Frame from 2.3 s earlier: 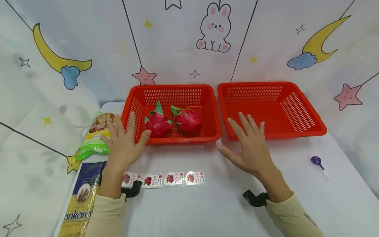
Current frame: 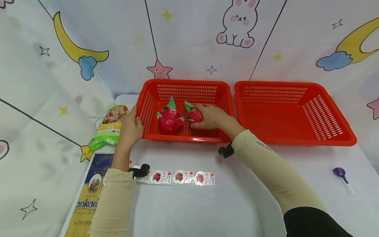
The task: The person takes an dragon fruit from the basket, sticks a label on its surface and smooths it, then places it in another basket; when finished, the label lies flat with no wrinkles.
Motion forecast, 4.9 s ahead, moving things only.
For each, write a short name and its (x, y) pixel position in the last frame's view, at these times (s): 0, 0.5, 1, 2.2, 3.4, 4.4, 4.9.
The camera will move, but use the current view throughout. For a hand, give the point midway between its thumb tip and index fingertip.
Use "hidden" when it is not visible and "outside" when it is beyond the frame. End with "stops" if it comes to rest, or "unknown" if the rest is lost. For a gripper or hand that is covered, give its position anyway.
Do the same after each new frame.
pink dragon fruit: (199, 116) (208, 106) (255, 172) (246, 177) (248, 176) (255, 174) (255, 174)
strip of fruit labels: (160, 177) (160, 177) (160, 177) (160, 177) (162, 165) (172, 170) (165, 170)
white dragon fruit sticker: (204, 178) (204, 178) (204, 178) (204, 178) (201, 160) (216, 166) (223, 164)
left hand: (138, 110) (137, 111) (137, 110) (182, 163) (184, 166) (200, 170) (185, 175)
right hand: (195, 117) (206, 108) (247, 169) (241, 179) (243, 172) (221, 167) (231, 166)

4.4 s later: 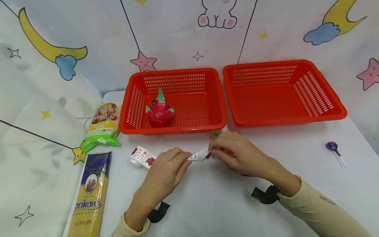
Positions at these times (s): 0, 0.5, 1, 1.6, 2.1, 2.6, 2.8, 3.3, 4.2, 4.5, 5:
pink dragon fruit: (234, 158) (234, 158) (234, 158) (257, 157) (255, 156) stops
strip of fruit labels: (163, 163) (158, 164) (169, 167) (191, 153) stops
white dragon fruit sticker: (208, 155) (215, 152) (248, 155) (255, 159) (253, 154) stops
left hand: (192, 161) (179, 167) (187, 173) (249, 151) (245, 147) (245, 149) (245, 148) (251, 150) (252, 160) stops
right hand: (212, 156) (223, 154) (251, 149) (257, 153) (256, 151) (258, 152) (260, 154) (262, 159) (288, 136) (339, 90) (334, 92)

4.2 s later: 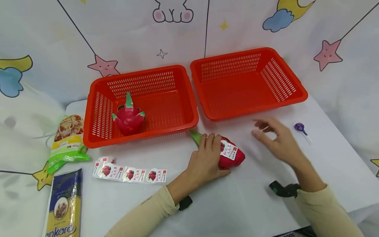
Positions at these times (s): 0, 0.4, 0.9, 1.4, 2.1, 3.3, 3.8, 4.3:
pink dragon fruit: (225, 153) (225, 152) (225, 153) (235, 168) (260, 85) (261, 94) (258, 96) (258, 96)
white dragon fruit sticker: (228, 150) (227, 150) (227, 150) (236, 165) (265, 75) (268, 88) (264, 89) (264, 89)
left hand: (227, 154) (225, 154) (226, 155) (236, 168) (262, 87) (267, 94) (227, 88) (84, 107)
right hand: (256, 127) (298, 76) stops

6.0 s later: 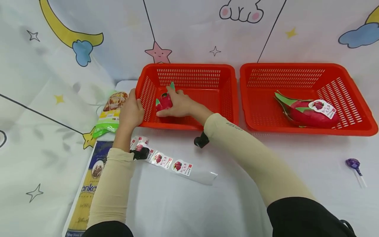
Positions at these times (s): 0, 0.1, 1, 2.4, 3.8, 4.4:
pink dragon fruit: (168, 105) (168, 105) (170, 99) (232, 175) (229, 166) (229, 166)
left hand: (139, 95) (139, 95) (138, 94) (137, 94) (120, 108) (169, 166)
right hand: (163, 100) (161, 100) (165, 99) (232, 186) (228, 173) (228, 172)

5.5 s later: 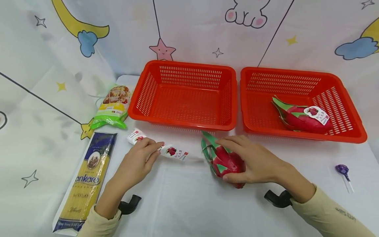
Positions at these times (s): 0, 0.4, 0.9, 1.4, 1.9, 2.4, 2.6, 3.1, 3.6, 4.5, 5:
strip of fruit labels: (162, 148) (165, 143) (167, 142) (167, 142) (165, 142) (162, 148) (160, 153) (160, 162) (157, 160) stops
white dragon fruit sticker: (176, 153) (185, 147) (188, 146) (188, 147) (187, 144) (200, 146) (208, 146) (226, 148) (245, 160) (239, 164) (238, 165)
left hand: (163, 150) (172, 145) (176, 144) (176, 144) (172, 145) (163, 150) (160, 153) (168, 148) (234, 157) (230, 159) (234, 156)
right hand: (221, 163) (197, 146) (189, 143) (190, 145) (191, 145) (202, 141) (210, 141) (228, 142) (245, 155) (246, 165) (247, 170)

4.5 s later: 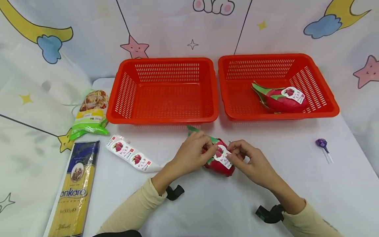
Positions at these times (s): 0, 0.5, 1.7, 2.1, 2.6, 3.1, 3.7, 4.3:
pink dragon fruit: (217, 158) (217, 157) (218, 156) (218, 156) (218, 159) (251, 155) (258, 93) (255, 99)
white dragon fruit sticker: (223, 155) (222, 156) (225, 156) (225, 156) (224, 158) (256, 157) (271, 90) (267, 97)
left hand: (214, 152) (218, 148) (228, 162) (227, 161) (227, 166) (260, 161) (267, 97) (265, 102)

